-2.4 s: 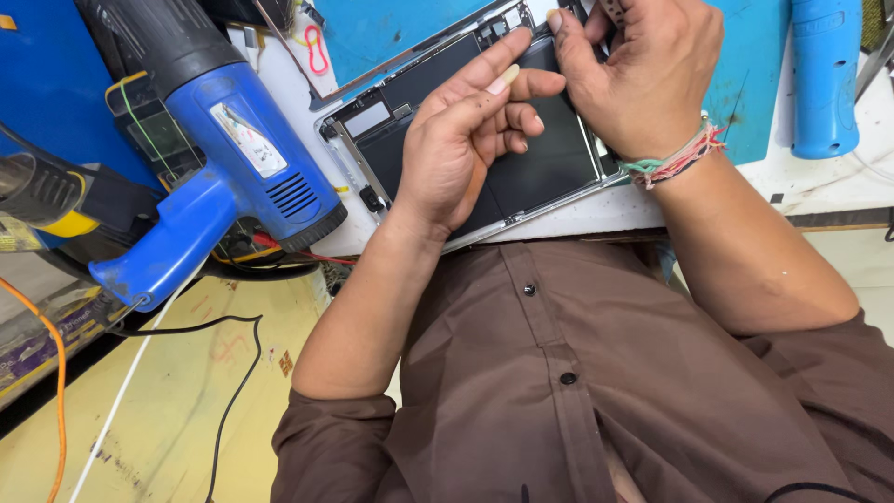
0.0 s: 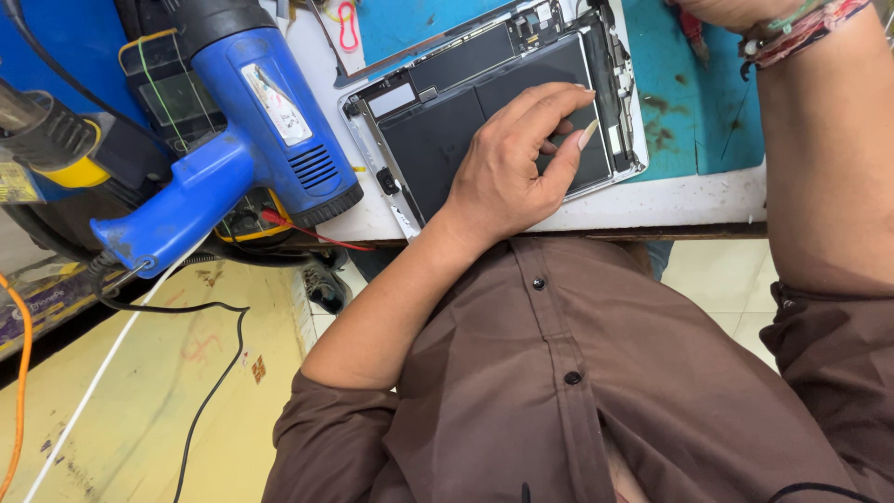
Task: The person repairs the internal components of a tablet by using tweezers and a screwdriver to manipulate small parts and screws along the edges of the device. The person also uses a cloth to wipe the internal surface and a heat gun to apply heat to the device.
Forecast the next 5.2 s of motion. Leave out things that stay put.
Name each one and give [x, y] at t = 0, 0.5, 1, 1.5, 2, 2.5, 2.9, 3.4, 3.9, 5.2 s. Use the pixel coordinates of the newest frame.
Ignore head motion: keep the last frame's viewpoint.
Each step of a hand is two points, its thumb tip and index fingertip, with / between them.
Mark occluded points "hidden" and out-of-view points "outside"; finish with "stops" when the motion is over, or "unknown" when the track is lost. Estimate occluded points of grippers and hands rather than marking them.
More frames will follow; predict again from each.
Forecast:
metal tweezers: hidden hidden hidden [694, 29] [645, 57] [639, 54] [628, 62] [632, 63] [638, 54] [606, 42]
left hand: [582, 133]/[591, 93] [582, 133]/[591, 93] [577, 134]/[582, 94] [576, 136]/[581, 94] [591, 130]/[583, 97] [597, 127]/[586, 85] [597, 124]/[587, 83] [596, 117]/[585, 84] stops

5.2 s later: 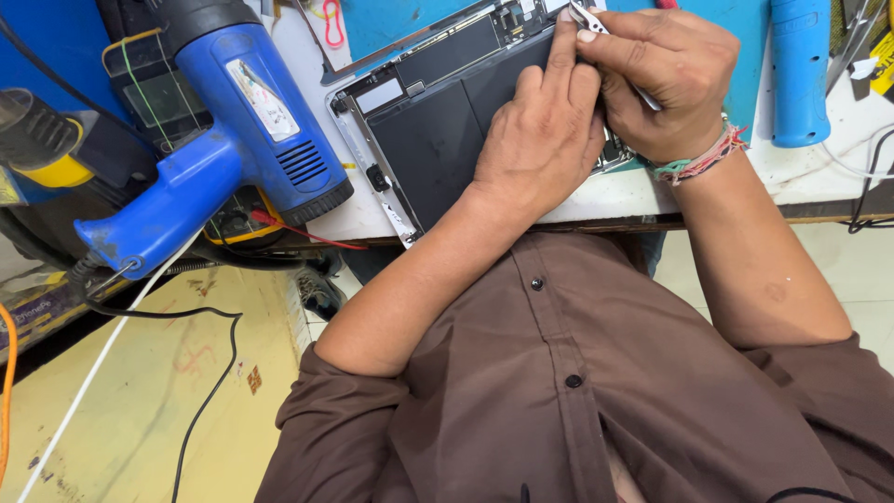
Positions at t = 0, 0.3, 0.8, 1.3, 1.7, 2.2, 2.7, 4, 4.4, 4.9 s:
metal tweezers: [603, 34] [602, 33] [670, 32] [658, 38] [661, 40] [652, 40] [654, 47] [655, 59] [699, 23] [645, 57]
left hand: [589, 109]/[578, 84] [590, 113]/[578, 83] [594, 110]/[582, 80] [596, 111]/[586, 69] [598, 118]/[590, 63] [599, 111]/[586, 73] [602, 110]/[590, 71] stops
right hand: [606, 57]/[589, 38] [606, 60]/[588, 38] [629, 8]/[634, 4] [629, 23]/[622, 26] [630, 25]/[624, 25] [621, 25]/[614, 22] [625, 34]/[612, 34] [613, 37]/[605, 30] [644, 15]/[646, 9] [619, 43]/[613, 24]

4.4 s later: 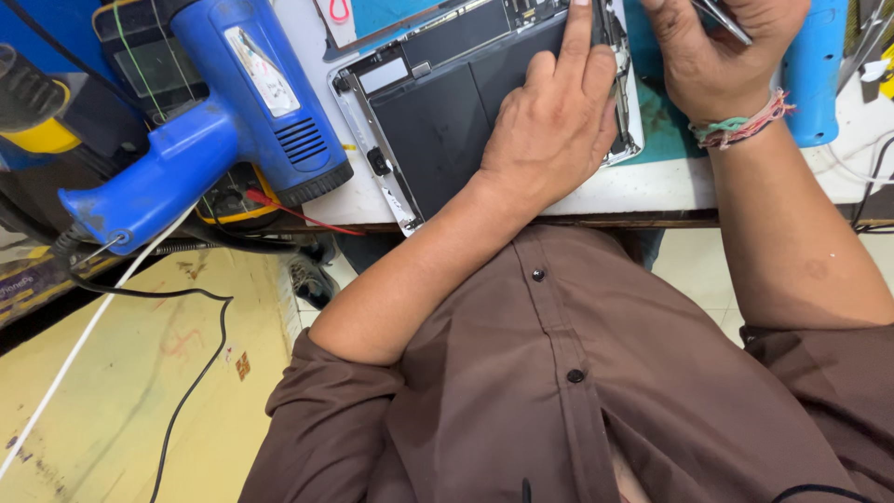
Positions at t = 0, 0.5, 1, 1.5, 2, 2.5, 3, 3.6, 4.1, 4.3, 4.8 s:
metal tweezers: [714, 11] [658, 44] [650, 39] [663, 11] outside outside outside outside outside outside outside
right hand: [658, 2]/outside [631, 29]/[628, 8] [631, 26]/[623, 9] [630, 2]/outside outside outside outside outside outside outside outside

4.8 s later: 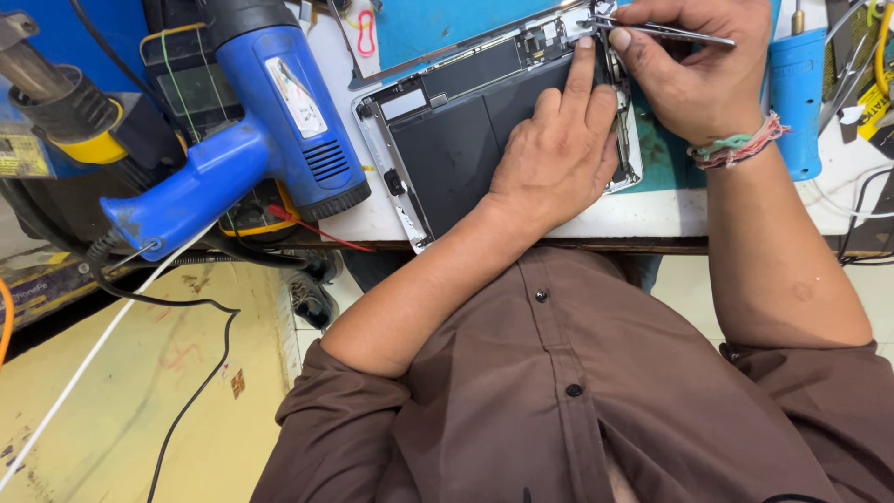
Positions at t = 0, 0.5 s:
metal tweezers: [668, 31] [813, 11]
right hand: [630, 35]/[628, 26] outside/[704, 7]

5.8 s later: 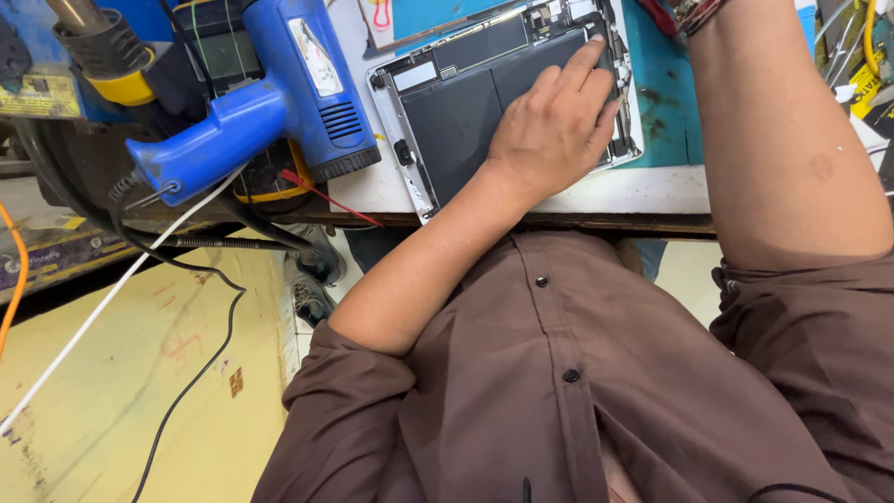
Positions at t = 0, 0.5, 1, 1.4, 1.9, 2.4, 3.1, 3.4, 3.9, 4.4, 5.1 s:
opened tablet body with black battery: [504, 95] [504, 95] [504, 95] [504, 95] [504, 95] [504, 95] [504, 95] [504, 95] [530, 97] [560, 96] [576, 79]
metal tweezers: hidden hidden hidden [799, 221] hidden hidden hidden hidden hidden outside outside
clear glass touchscreen panel: hidden hidden [538, 17] [577, 174] [851, 376] hidden hidden hidden hidden hidden hidden
left hand: [610, 110]/[599, 90] [611, 109]/[601, 88] [610, 108]/[601, 80] [613, 114]/[601, 90] [641, 134]/[626, 116] [648, 151]/[634, 130] [511, 241]/[496, 205] [550, 243]/[502, 122] [578, 219]/[549, 13] [590, 206]/outside [624, 164]/[617, 105]

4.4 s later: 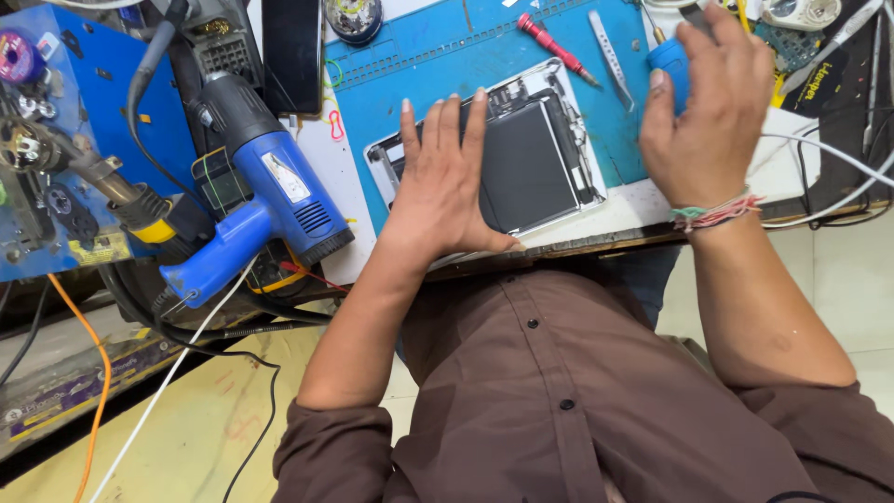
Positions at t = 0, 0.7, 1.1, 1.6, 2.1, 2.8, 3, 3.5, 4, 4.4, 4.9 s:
opened tablet body with black battery: [485, 162] [485, 150] [480, 155] [472, 151] [472, 151] [472, 151] [472, 151] [469, 149] [473, 126] stops
left hand: [516, 252]/[471, 92] [532, 211]/[510, 167] [531, 212]/[504, 170] [529, 211]/[504, 171] [526, 211]/[503, 173] [523, 209]/[501, 171] [524, 208]/[502, 170] [523, 207]/[500, 169] [481, 223]/[465, 157] [505, 220]/[483, 166] [547, 248]/[510, 154]
right hand: [666, 88]/[683, 37] [578, 89]/[578, 66] [509, 81]/[498, 59] [514, 78]/[501, 71] [514, 61]/[512, 53] [499, 71]/[492, 50] [512, 70]/[500, 63] [509, 65]/[500, 56] [543, 85]/[563, 83] [766, 71]/[787, 51] [784, 86]/[774, 61]

